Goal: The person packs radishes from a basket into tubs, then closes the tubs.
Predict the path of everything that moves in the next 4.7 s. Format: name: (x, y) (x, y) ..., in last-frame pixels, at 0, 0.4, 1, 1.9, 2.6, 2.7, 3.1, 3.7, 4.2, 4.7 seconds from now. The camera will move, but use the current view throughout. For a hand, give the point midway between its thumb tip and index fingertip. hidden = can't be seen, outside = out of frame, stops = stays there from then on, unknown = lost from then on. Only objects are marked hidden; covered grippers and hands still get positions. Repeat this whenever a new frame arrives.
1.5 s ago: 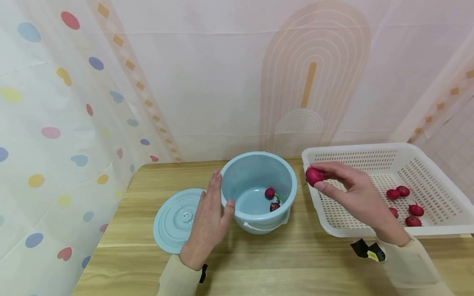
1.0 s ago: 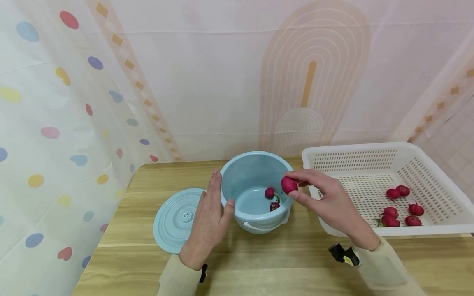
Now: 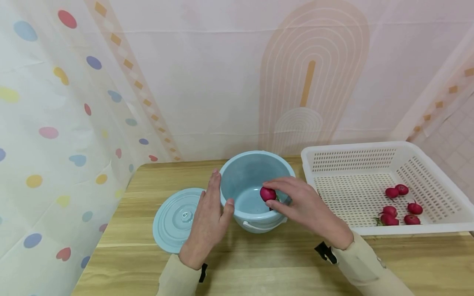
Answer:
red radish: (267, 194) (262, 212) hidden hidden hidden hidden hidden hidden hidden hidden
right hand: (254, 196) (257, 195) (286, 198) (355, 194) (375, 193) (377, 193) (376, 194) (374, 200) (371, 204) (372, 209)

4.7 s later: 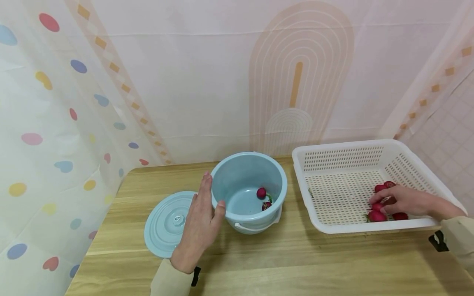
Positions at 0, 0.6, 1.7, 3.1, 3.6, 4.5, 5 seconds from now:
red radish with thin root: (378, 207) (384, 199) (381, 192) (331, 184) (298, 185) (263, 193) (269, 196)
right hand: (363, 207) (367, 199) (368, 192) (319, 185) (287, 188) (250, 196) (258, 197)

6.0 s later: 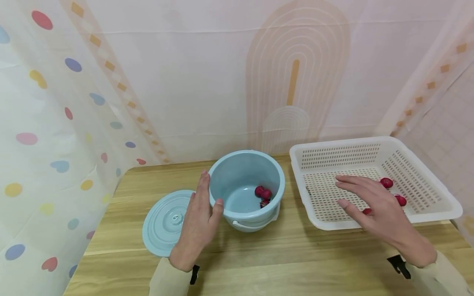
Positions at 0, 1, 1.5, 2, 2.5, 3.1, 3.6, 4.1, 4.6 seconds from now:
red radish with green stem: (367, 212) (367, 212) (367, 212) (367, 212) (367, 212) (368, 213) (369, 198) (368, 189) (362, 183)
right hand: (325, 194) (354, 190) (355, 191) (354, 198) (354, 205) (353, 211) (356, 195) (357, 186) (353, 181)

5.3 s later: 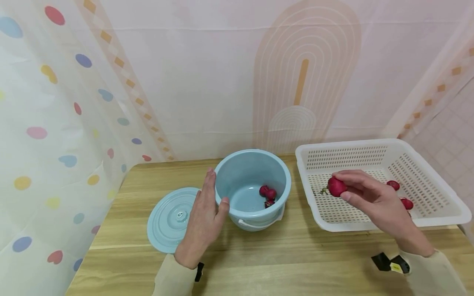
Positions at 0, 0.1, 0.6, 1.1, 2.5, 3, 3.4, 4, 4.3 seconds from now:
red radish with green stem: (337, 186) (330, 187) (303, 186) (278, 186) hidden hidden hidden hidden hidden
right hand: (327, 188) (321, 188) (294, 187) (267, 190) (287, 192) (326, 191) (351, 189) (382, 184) (386, 188)

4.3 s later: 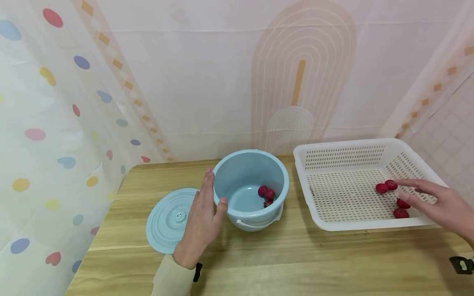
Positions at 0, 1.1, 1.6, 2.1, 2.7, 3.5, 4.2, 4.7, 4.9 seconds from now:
red radish with root and stem: (403, 203) (403, 203) (403, 203) (403, 203) (389, 202) (390, 189) (376, 178) (353, 175) hidden
right hand: (384, 188) (379, 195) (375, 188) (374, 198) (375, 202) (376, 189) (368, 178) (348, 177) (336, 178)

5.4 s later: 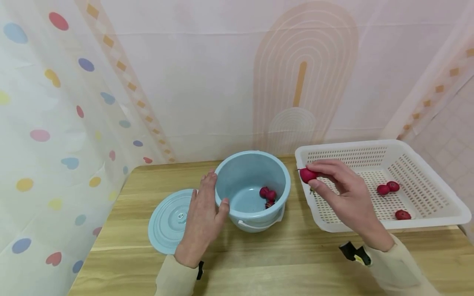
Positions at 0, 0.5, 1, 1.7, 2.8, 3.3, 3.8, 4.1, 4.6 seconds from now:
red radish with root and stem: (308, 175) (271, 178) (264, 187) (239, 196) stops
right hand: (297, 177) (261, 180) (253, 190) (262, 188) (352, 171) (376, 177) (379, 190) (377, 196) (373, 200)

